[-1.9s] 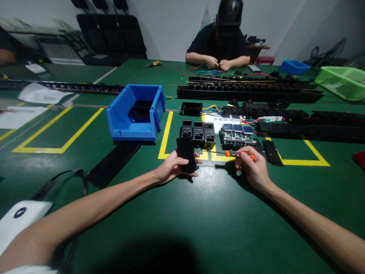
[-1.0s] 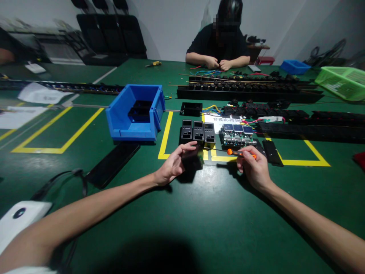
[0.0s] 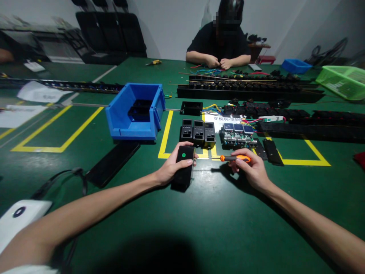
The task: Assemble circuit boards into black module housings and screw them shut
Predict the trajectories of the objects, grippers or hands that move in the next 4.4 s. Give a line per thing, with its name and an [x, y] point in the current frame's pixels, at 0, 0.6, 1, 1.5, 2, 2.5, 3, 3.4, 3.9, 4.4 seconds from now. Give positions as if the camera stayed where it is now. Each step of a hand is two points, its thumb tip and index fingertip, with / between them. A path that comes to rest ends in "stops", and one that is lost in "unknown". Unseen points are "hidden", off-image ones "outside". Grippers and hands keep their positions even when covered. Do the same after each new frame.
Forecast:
left hand: [194, 162]/[192, 145] [195, 162]/[193, 147] [195, 163]/[193, 146] [195, 162]/[192, 147] [196, 163]/[191, 149] [197, 166]/[193, 153] [198, 166]/[191, 155] [198, 165]/[190, 155] [199, 162]/[192, 151] [198, 158]/[195, 147]
right hand: [235, 160]/[233, 156] [234, 161]/[230, 156] [233, 162]/[231, 156] [232, 161]/[229, 156] [232, 163]/[227, 158] [229, 156]/[222, 165] [226, 160]/[226, 168] [227, 166]/[225, 164] [236, 143]/[228, 153] [230, 145]/[232, 156]

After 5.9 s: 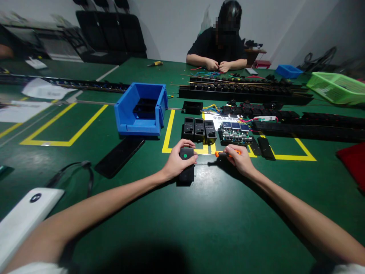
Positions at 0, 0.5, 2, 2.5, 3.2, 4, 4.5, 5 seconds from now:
black module housing: [186, 165] [186, 163] [184, 158] stops
orange and black screwdriver: [220, 154] [218, 153] [215, 150] stops
left hand: [199, 156]/[194, 147] [197, 156]/[192, 147] [194, 151]/[190, 143] [195, 151]/[189, 142] [193, 151]/[189, 142] [193, 152]/[188, 142] [192, 152]/[192, 145] [194, 151]/[191, 146]
right hand: [225, 146]/[229, 158] [223, 150]/[224, 158] [221, 150]/[218, 151] [219, 153]/[218, 151] [220, 145]/[223, 155] [225, 141]/[219, 146] [219, 148]/[219, 152] [219, 148]/[219, 153]

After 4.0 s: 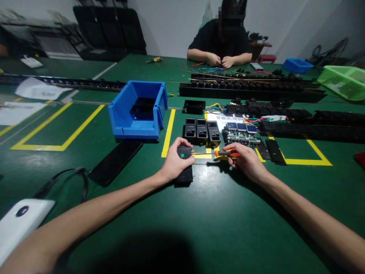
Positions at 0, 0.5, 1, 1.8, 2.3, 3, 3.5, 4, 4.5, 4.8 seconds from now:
black module housing: [184, 165] [184, 166] [184, 166] [183, 172] [185, 174] [184, 176] stops
orange and black screwdriver: [220, 153] [219, 155] [219, 155] [218, 158] [219, 159] [219, 161] stops
left hand: [195, 158]/[190, 147] [194, 158]/[193, 151] [196, 157]/[193, 151] [190, 147]/[193, 158] [191, 151]/[194, 160] [188, 150]/[192, 162] stops
right hand: [232, 147]/[224, 151] [224, 153]/[224, 158] [224, 153]/[224, 158] [223, 156]/[224, 160] [225, 156]/[226, 160] [224, 160]/[224, 162] [227, 153]/[225, 163] [224, 164]/[220, 162] [228, 150]/[218, 162] [223, 163]/[222, 168]

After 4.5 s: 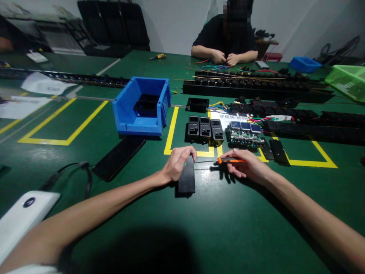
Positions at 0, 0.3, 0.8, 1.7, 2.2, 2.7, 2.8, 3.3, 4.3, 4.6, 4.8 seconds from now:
black module housing: [186, 175] [186, 175] [186, 175] [185, 178] [186, 176] [186, 174] [186, 174] [187, 169] [188, 162] stops
orange and black screwdriver: [222, 161] [221, 161] [222, 161] [223, 169] [222, 160] [222, 160] [221, 159] [222, 158] stops
left hand: [191, 148]/[195, 161] [190, 149]/[194, 162] [191, 149]/[195, 162] [194, 151]/[196, 164] [193, 149]/[195, 162] [192, 148]/[195, 161] [192, 148]/[195, 161] [187, 143]/[194, 146] [191, 143]/[191, 142] [194, 148]/[190, 142] [196, 146]/[194, 144]
right hand: [232, 148]/[221, 161] [226, 162]/[224, 167] [227, 167]/[221, 160] [224, 174]/[222, 169] [228, 153]/[229, 166] [228, 165]/[227, 158] [228, 162]/[227, 158] [227, 159]/[223, 159] stops

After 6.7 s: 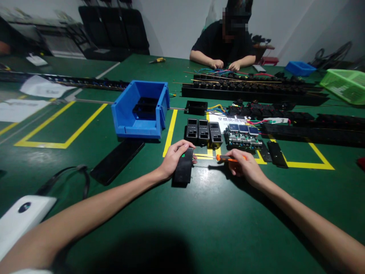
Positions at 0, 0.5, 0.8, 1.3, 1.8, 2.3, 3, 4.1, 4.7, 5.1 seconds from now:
black module housing: [184, 165] [184, 165] [184, 165] [184, 165] [184, 165] [184, 166] [185, 166] [184, 166] [191, 164] [190, 160]
orange and black screwdriver: [221, 158] [221, 157] [220, 158] [222, 157] [221, 158] [221, 157] [223, 158] [222, 159] [229, 159] [229, 158]
left hand: [191, 144]/[194, 148] [191, 144]/[193, 148] [191, 144]/[194, 148] [191, 144]/[194, 148] [191, 144]/[195, 148] [191, 144]/[194, 148] [191, 144]/[195, 148] [192, 145]/[195, 148] [200, 164]/[192, 142] [200, 158]/[196, 148]
right hand: [231, 151]/[225, 160] [226, 162]/[228, 158] [229, 157]/[224, 158] [227, 162]/[227, 158] [226, 160]/[223, 161] [227, 159]/[225, 152] [227, 163]/[228, 160] [225, 162]/[223, 156] [231, 159]/[231, 161] [231, 162]/[234, 160]

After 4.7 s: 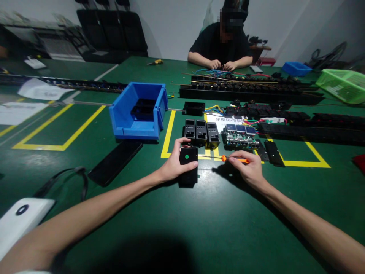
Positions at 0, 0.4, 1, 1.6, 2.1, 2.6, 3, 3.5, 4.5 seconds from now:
black module housing: [188, 164] [188, 161] [189, 162] [195, 165] [201, 172] [208, 166] [190, 155] [184, 155] [185, 157]
orange and black screwdriver: [226, 158] [226, 158] [228, 152] [218, 154] [214, 158] [223, 153] [224, 152] [222, 157] [221, 160]
left hand: [197, 164]/[190, 142] [197, 158]/[194, 148] [197, 169]/[194, 154] [198, 177]/[200, 166] [202, 185]/[212, 184] [200, 171]/[200, 145] [191, 151]/[193, 142] [190, 145]/[189, 143] [193, 149]/[190, 141]
right hand: [228, 158]/[228, 160] [228, 162]/[231, 159] [229, 154]/[228, 153] [223, 162]/[220, 156] [211, 180]/[216, 172] [215, 173]/[224, 166] [225, 160]/[224, 153] [225, 161]/[221, 156] [224, 162]/[222, 160]

